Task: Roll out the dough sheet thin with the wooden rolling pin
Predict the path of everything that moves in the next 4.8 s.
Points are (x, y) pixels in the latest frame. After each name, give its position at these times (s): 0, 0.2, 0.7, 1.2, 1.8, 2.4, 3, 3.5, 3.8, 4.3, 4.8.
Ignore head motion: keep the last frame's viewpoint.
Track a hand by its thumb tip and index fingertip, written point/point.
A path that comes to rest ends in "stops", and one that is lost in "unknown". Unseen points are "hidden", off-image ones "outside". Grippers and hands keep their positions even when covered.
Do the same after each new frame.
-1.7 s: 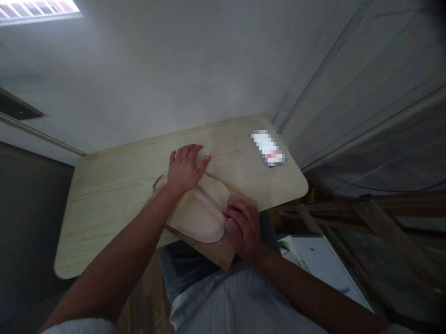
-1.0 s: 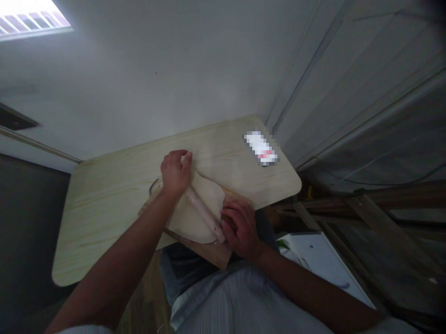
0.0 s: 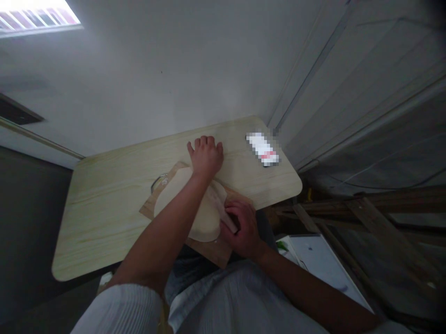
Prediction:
wooden rolling pin: (219, 202) (219, 200) (215, 183) (209, 166) (221, 168) (221, 168) (222, 169) (225, 168) (224, 168) (224, 168) (224, 198)
pale dough sheet: (192, 206) (192, 206) (192, 207) (186, 215) (184, 218) (182, 223) (136, 196) (192, 208) (186, 205) (202, 212) (201, 216)
wooden cutting board with metal handle: (199, 213) (199, 213) (200, 214) (193, 216) stops
left hand: (221, 144)/(218, 143) (231, 138)/(230, 134) (179, 174)/(179, 168) (169, 186)/(169, 184) (169, 196)/(170, 196) (171, 202)/(173, 199) (165, 206)/(167, 192) (210, 229)/(217, 212) (198, 228)/(206, 208) (203, 245)/(208, 224) (182, 249)/(193, 230)
right hand: (224, 224)/(226, 212) (226, 220)/(227, 210) (229, 205)/(227, 192) (224, 184)/(218, 175) (232, 184)/(230, 175) (235, 189)/(234, 178) (237, 189)/(234, 178) (239, 190)/(238, 179) (238, 190)/(237, 180) (237, 190)/(237, 180) (244, 221)/(240, 208)

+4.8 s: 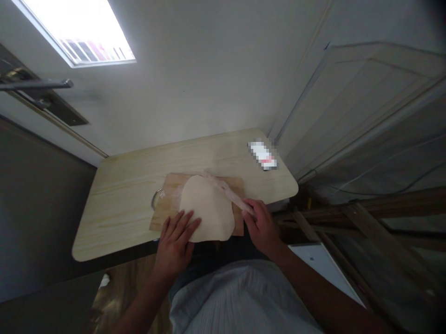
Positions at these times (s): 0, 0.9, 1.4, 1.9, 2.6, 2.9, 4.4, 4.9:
wooden rolling pin: (229, 192) (227, 193) (232, 186) (229, 197) (237, 188) (227, 199) (238, 210) (246, 201)
left hand: (189, 238)/(199, 220) (218, 171)/(218, 162) (226, 152)/(224, 154) (218, 174)/(219, 169) (230, 165)/(230, 160) (217, 180)/(219, 170) (230, 183)/(231, 174) (246, 170)/(244, 163)
right hand: (246, 212)/(242, 201) (245, 205)/(244, 199) (252, 192)/(249, 195) (244, 212)/(244, 207) (254, 203)/(252, 194) (244, 217)/(243, 206) (257, 234)/(252, 221) (269, 214)/(261, 210)

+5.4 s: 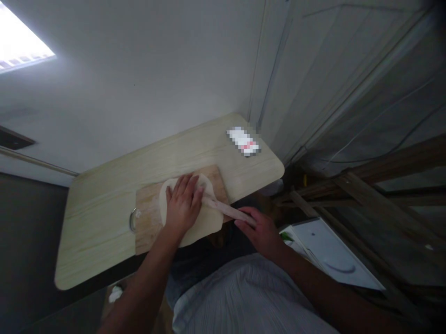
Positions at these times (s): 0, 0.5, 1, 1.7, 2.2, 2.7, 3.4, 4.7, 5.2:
wooden rolling pin: (220, 207) (215, 195) (216, 204) (224, 198) (218, 213) (218, 215) (224, 200) (227, 195) (211, 201)
pale dough sheet: (192, 211) (189, 217) (188, 222) (188, 222) (188, 222) (188, 222) (188, 222) (178, 206) (178, 205)
left hand: (200, 191)/(198, 177) (183, 206)/(178, 189) (189, 185)/(188, 173) (210, 167)/(211, 161) (197, 190)/(198, 178) (195, 193)/(189, 176) (208, 173)/(208, 163) (211, 215)/(196, 198) (209, 232)/(205, 212)
right hand: (238, 222)/(237, 213) (233, 208)/(234, 203) (237, 218)/(239, 212) (248, 204)/(246, 208) (238, 232)/(237, 221) (238, 227)/(238, 218) (253, 194)/(248, 201) (234, 215)/(238, 208) (225, 216)/(226, 212)

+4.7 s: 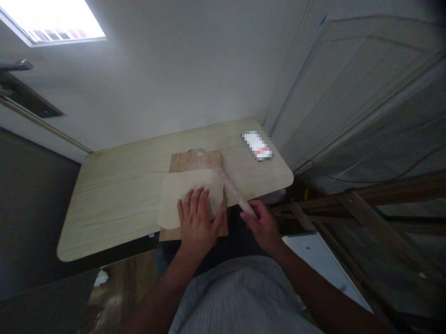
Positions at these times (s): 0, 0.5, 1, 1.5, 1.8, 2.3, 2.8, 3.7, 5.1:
wooden rolling pin: (236, 194) (221, 196) (224, 193) (235, 189) (229, 194) (227, 198) (241, 189) (235, 195) (242, 183)
left hand: (220, 209)/(209, 191) (216, 226)/(215, 206) (219, 165)/(220, 153) (229, 153)/(229, 149) (223, 161)/(225, 155) (220, 166)/(221, 157) (230, 152)/(228, 151) (217, 169)/(215, 158) (223, 157)/(223, 152)
right hand: (242, 213)/(245, 207) (233, 213)/(233, 210) (239, 205)/(237, 208) (253, 195)/(250, 200) (245, 207)/(242, 210) (239, 216)/(241, 210) (259, 201)/(259, 199) (251, 212)/(256, 204) (261, 187)/(261, 191)

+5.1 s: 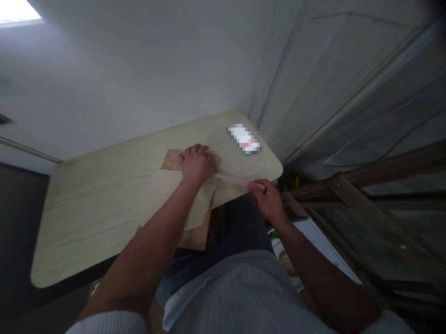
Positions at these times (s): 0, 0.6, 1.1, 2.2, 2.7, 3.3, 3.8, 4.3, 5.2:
wooden rolling pin: (231, 180) (226, 198) (218, 191) (213, 209) (207, 211) (214, 205) (219, 194) (209, 205) (218, 201)
left hand: (208, 154)/(209, 149) (206, 199)/(198, 180) (213, 211)/(195, 186) (186, 229)/(178, 206) (175, 189)/(176, 181) (202, 174)/(201, 162) (210, 153)/(209, 149) (187, 170)/(187, 166) (214, 157)/(211, 151)
right hand: (250, 183)/(251, 186) (250, 195)/(251, 187) (239, 175)/(243, 172) (231, 225)/(236, 224) (226, 222)/(232, 220) (229, 214)/(235, 216) (241, 197)/(244, 204) (229, 221)/(233, 220) (233, 213)/(233, 220)

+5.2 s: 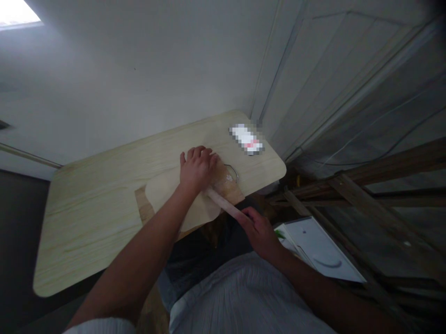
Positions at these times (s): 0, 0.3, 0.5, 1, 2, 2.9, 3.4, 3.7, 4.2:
wooden rolling pin: (223, 202) (223, 203) (214, 208) (213, 207) (231, 203) (206, 215) (217, 207) (221, 208) (224, 208)
left hand: (217, 158)/(214, 152) (215, 155)/(212, 153) (202, 164)/(201, 159) (203, 175)/(199, 160) (235, 160)/(233, 152) (197, 173)/(196, 165) (219, 162)/(216, 156) (223, 159)/(218, 151) (227, 156)/(222, 150)
right hand: (238, 214)/(238, 221) (236, 216)/(238, 225) (225, 231)/(228, 228) (223, 231)/(226, 232) (235, 218)/(240, 229) (215, 240)/(221, 242) (224, 230)/(230, 236) (229, 224)/(232, 234) (234, 219)/(237, 231)

